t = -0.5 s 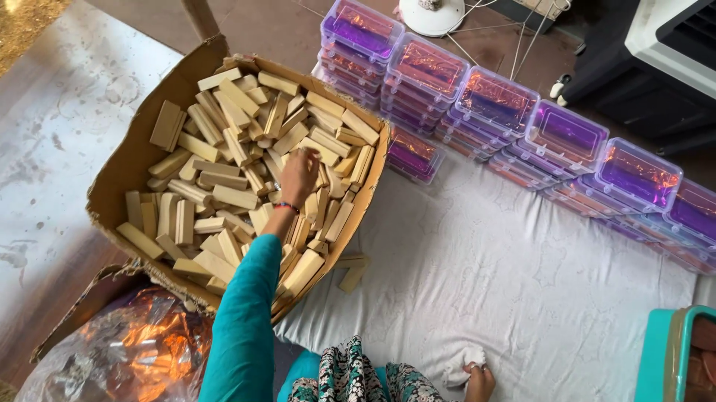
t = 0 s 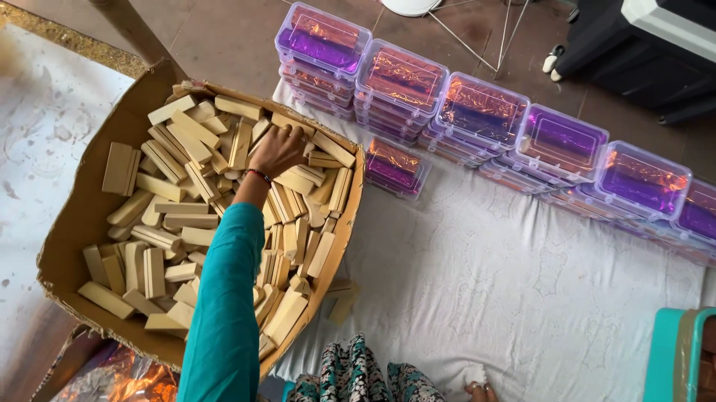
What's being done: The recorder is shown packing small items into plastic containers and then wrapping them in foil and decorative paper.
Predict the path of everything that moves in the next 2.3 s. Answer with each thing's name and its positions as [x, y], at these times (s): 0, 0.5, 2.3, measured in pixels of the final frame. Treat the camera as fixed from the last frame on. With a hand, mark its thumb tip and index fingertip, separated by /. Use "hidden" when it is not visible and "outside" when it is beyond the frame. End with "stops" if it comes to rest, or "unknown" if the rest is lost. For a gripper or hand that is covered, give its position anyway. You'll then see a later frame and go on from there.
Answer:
bunch of wooden blocks: hidden [250, 119] [415, 341]
left hand: [302, 152]/[296, 136] [242, 117]/[242, 106] [420, 330]/[416, 328]

